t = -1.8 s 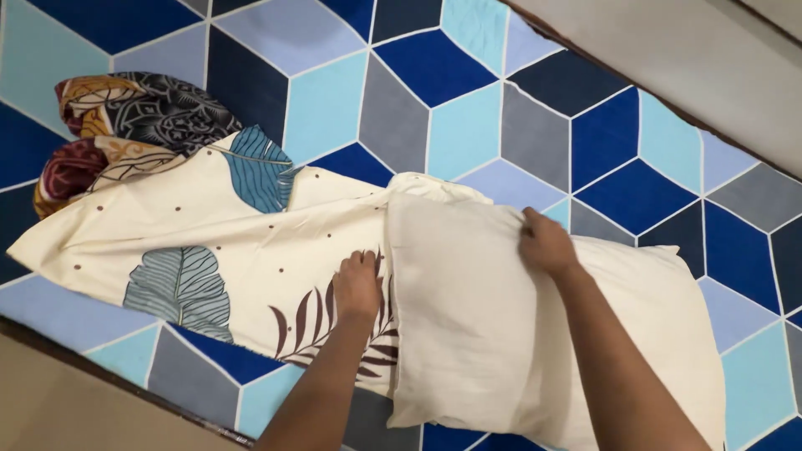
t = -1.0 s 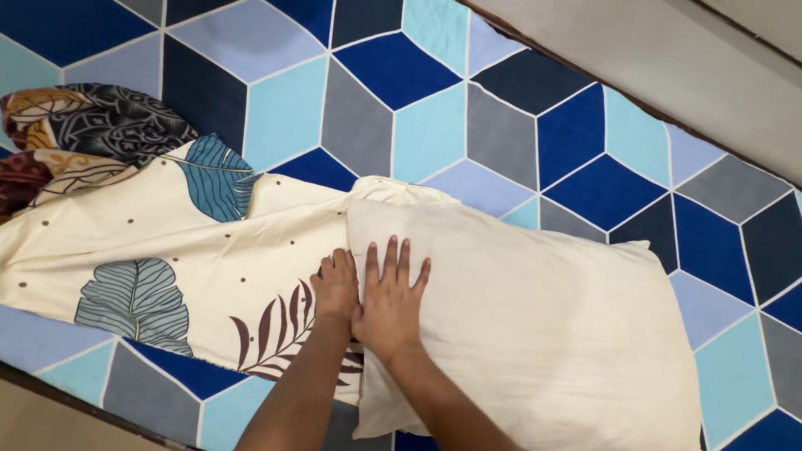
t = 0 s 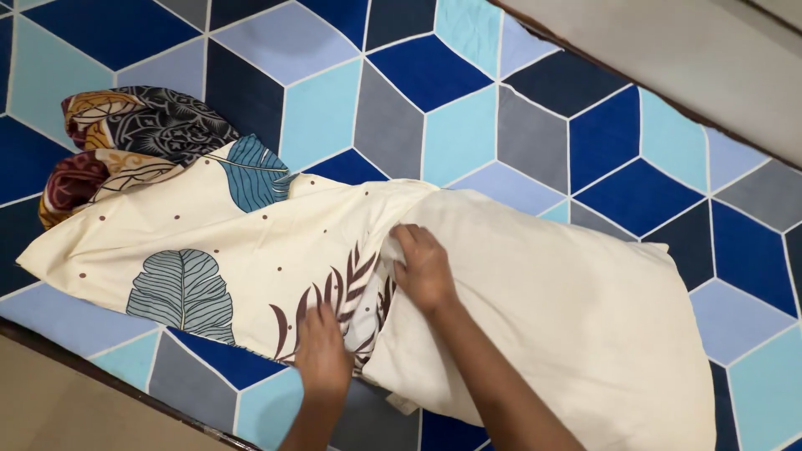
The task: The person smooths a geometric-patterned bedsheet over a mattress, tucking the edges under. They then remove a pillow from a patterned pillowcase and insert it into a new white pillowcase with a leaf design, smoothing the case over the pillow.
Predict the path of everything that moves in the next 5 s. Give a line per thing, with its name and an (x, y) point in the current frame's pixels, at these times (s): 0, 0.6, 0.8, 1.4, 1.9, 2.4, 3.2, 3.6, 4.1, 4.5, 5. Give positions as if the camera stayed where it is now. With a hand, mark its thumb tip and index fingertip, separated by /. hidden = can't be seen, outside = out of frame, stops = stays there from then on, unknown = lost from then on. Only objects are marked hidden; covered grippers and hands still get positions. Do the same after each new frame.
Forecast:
plain white pillow: (545, 319) (528, 314) (528, 319) (513, 322) (504, 335) (500, 337) (487, 338) (490, 343) (492, 346) (492, 353) (488, 344)
cream leaf-print pillowcase: (232, 248) (237, 251) (238, 252) (250, 257) (250, 258) (255, 248) (267, 254) (272, 253) (272, 257) (275, 258) (274, 263)
left hand: (338, 347)/(331, 312) (352, 376)/(344, 362) (354, 382)/(349, 369) (367, 383)/(368, 376) (371, 352)/(365, 327) (405, 208)/(405, 182) (444, 216)/(448, 219) (465, 253)/(469, 250) (352, 393)/(324, 354) (338, 401)/(327, 392) (362, 400)/(357, 403)
right hand: (398, 267)/(395, 242) (384, 372)/(384, 327) (417, 361)/(400, 314) (379, 314)/(376, 308) (452, 249)/(465, 221) (426, 260)/(455, 238) (422, 260)/(425, 248) (425, 259)/(426, 244) (392, 385)/(421, 320) (406, 409)/(390, 361) (399, 381)/(390, 350)

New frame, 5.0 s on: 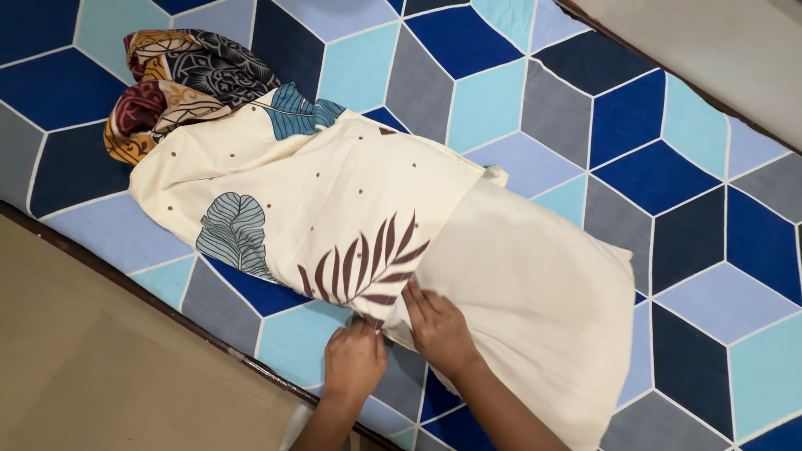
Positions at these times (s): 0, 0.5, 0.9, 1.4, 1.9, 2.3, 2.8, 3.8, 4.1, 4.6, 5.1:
plain white pillow: (501, 288) (495, 279) (501, 286) (502, 285) (498, 269) (501, 274) (499, 276) (505, 323) (515, 335) (512, 304) (524, 307)
cream leaf-print pillowcase: (307, 200) (308, 201) (314, 195) (308, 196) (308, 194) (320, 195) (331, 192) (360, 196) (396, 180) (415, 168) (399, 171)
left hand: (378, 334)/(373, 336) (396, 327)/(388, 337) (382, 318)/(373, 309) (378, 332)/(373, 337) (408, 336)/(403, 343) (394, 339)/(391, 332) (448, 223)/(448, 189) (512, 230)/(516, 224) (563, 252)/(560, 254) (413, 289)/(394, 259) (405, 303)/(399, 288)
right hand: (414, 317)/(408, 287) (389, 290)/(390, 270) (414, 354)/(409, 307) (426, 325)/(418, 288) (409, 301)/(402, 288) (403, 342)/(395, 325) (515, 220)/(552, 193) (476, 279)/(484, 256) (499, 256)/(507, 242) (541, 258)/(564, 235) (450, 336)/(455, 289)

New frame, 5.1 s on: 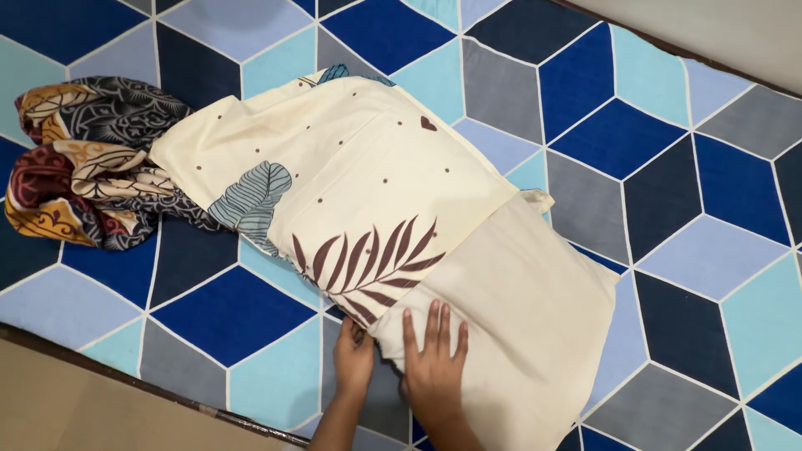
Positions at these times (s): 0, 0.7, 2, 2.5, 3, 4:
plain white pillow: (489, 313) (514, 294) (500, 346) (503, 361) (506, 375) (516, 345)
cream leaf-print pillowcase: (341, 188) (348, 200) (348, 207) (354, 205) (399, 209) (393, 200)
left hand: (372, 326)/(365, 311) (418, 362)/(418, 364) (454, 310)/(440, 300) (540, 240)/(528, 247) (571, 306)/(562, 308) (395, 336)/(381, 316)
right hand: (418, 358)/(412, 309) (408, 303)/(409, 280) (477, 273)/(505, 240) (471, 296)/(489, 271) (495, 279)/(503, 262) (417, 365)/(418, 324)

